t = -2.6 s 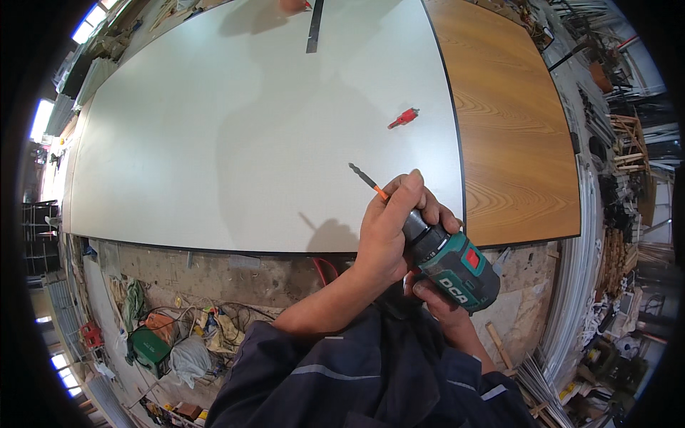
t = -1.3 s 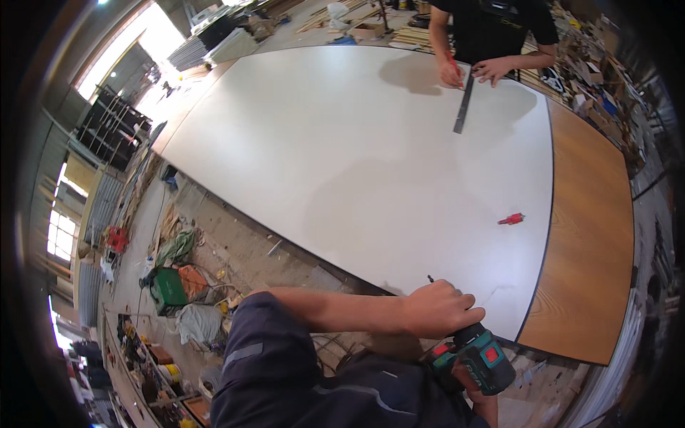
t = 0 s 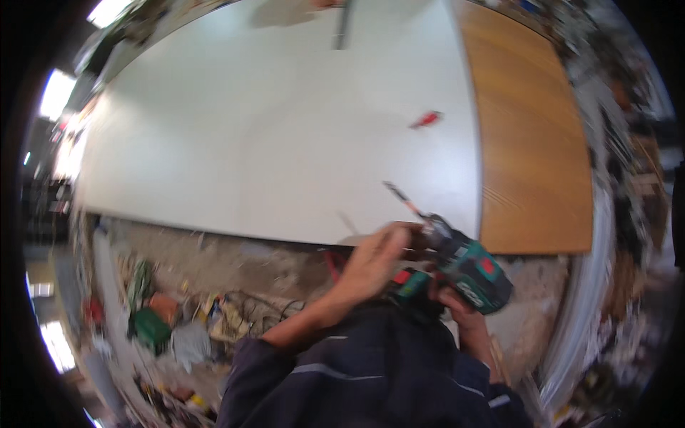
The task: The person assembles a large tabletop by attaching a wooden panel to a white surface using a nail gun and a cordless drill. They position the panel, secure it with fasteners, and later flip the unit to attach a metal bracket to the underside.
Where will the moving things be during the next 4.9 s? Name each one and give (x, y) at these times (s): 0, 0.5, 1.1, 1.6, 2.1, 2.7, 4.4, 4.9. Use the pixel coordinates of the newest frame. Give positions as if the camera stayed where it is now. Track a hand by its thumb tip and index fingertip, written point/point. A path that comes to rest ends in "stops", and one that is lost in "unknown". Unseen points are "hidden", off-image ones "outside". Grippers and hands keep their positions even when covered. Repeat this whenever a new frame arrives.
green cordless drill: (467, 272) (465, 261) (501, 256) (513, 250) (519, 238) (526, 230) (514, 212) (518, 220)
left hand: (407, 232)/(423, 234) (415, 244)/(423, 241) (391, 256)/(394, 252) (393, 253)/(394, 250) (397, 250)/(397, 245) (390, 254)/(392, 250) unknown
right hand: (437, 294)/(440, 268) (443, 289)/(441, 264) (486, 272)/(479, 242) (504, 258)/(491, 233) (504, 255)/(494, 230) (500, 231)/(508, 210) (481, 213)/(482, 206) (486, 214)/(487, 201)

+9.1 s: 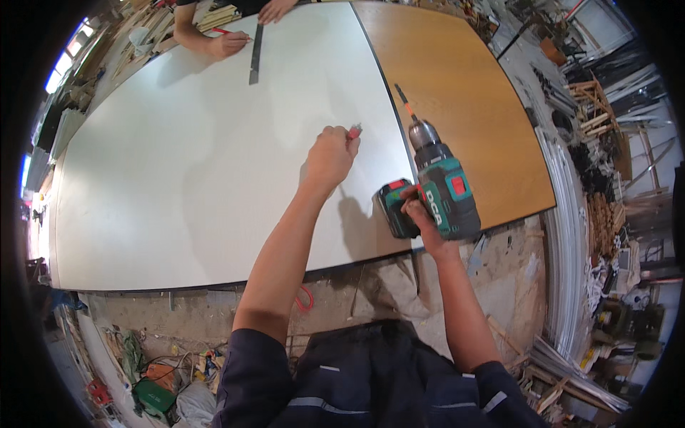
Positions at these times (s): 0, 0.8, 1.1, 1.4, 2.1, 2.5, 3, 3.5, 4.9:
green cordless drill: (443, 196) (445, 223) (405, 334) (360, 366) (335, 311) (351, 301) (336, 302) (333, 305) (331, 308)
red hole saw bit: (353, 133) (342, 338) (350, 353) (328, 356) (277, 357) (272, 322) (271, 319) (266, 314) (332, 341)
left hand: (355, 143)/(344, 139) (346, 340)/(346, 336) (353, 350)/(353, 346) (360, 365)/(354, 352) (285, 348)/(290, 343) (286, 313)/(283, 311) (288, 309)/(281, 307) (284, 306)/(277, 304) (429, 327)/(423, 323)
right hand: (408, 203)/(407, 196) (438, 219)/(437, 216) (404, 354)/(388, 334) (390, 371)/(363, 344) (360, 316)/(342, 297) (372, 304)/(355, 287) (359, 305)/(341, 287) (354, 309)/(337, 290) (460, 351)/(463, 340)

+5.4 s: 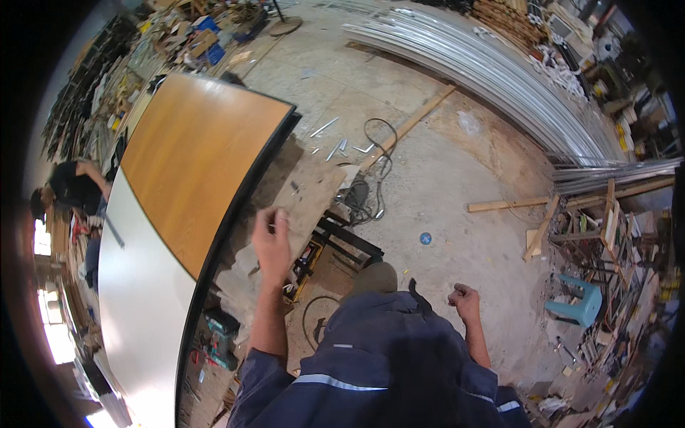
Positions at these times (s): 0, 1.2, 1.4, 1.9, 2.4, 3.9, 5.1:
large white and woodgrain panel with black frame: (150, 257) (150, 257) (150, 257) (150, 257) (150, 257) (115, 196) (120, 201)
left hand: (281, 212)/(279, 212) (246, 143)/(245, 148) (240, 153)/(237, 160) (264, 145)/(260, 155) (278, 154)/(270, 165) (247, 113)/(253, 116) (244, 108)/(252, 113)
right hand: (451, 295)/(454, 285) (484, 186)/(486, 189) (471, 129)/(470, 133) (377, 45)/(377, 49) (302, 63)/(302, 68) (172, 92)/(177, 97) (172, 90)/(180, 92)

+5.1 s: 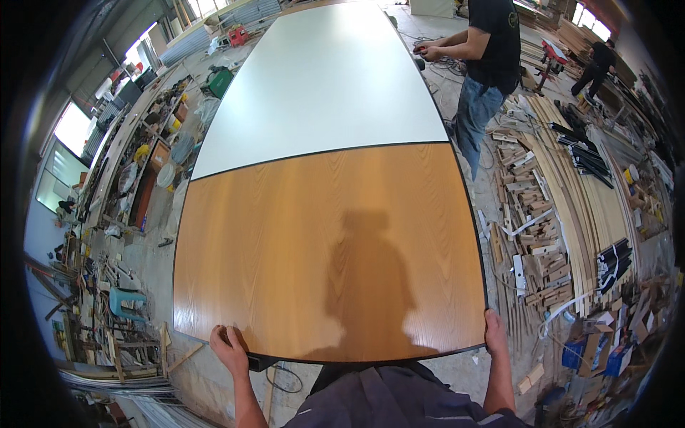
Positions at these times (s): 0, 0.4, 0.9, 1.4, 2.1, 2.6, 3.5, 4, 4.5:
large white and woodgrain panel with black frame: (319, 128) (307, 132) (295, 132) (266, 126) (273, 127) (283, 125) (281, 124) (241, 106) (196, 108)
left hand: (229, 332)/(222, 329) (206, 343)/(207, 345) (211, 332)/(225, 322) (192, 318)/(204, 311) (189, 314)/(181, 323) (170, 293)/(171, 299) (167, 293)/(171, 302) (83, 266)/(87, 275) (63, 277)/(61, 271)
right hand: (489, 310)/(480, 316) (493, 313)/(494, 313) (499, 312)/(505, 307) (491, 309)/(496, 303) (473, 335)/(459, 335) (421, 329)/(409, 316) (419, 326)/(412, 313) (378, 324)/(368, 311) (338, 337)/(324, 322)

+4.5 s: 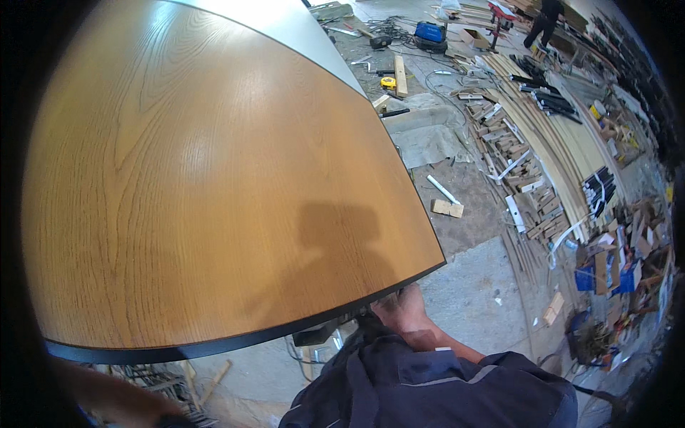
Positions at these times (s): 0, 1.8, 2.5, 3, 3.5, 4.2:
large white and woodgrain panel with black frame: (225, 75) (438, 25) (294, 101) (283, 128) (297, 192) (305, 194)
left hand: (71, 312)/(68, 309) (407, 250)/(391, 258) (226, 291)/(217, 296) (214, 313)/(205, 313) (211, 309)/(203, 313) (214, 315)/(204, 318)

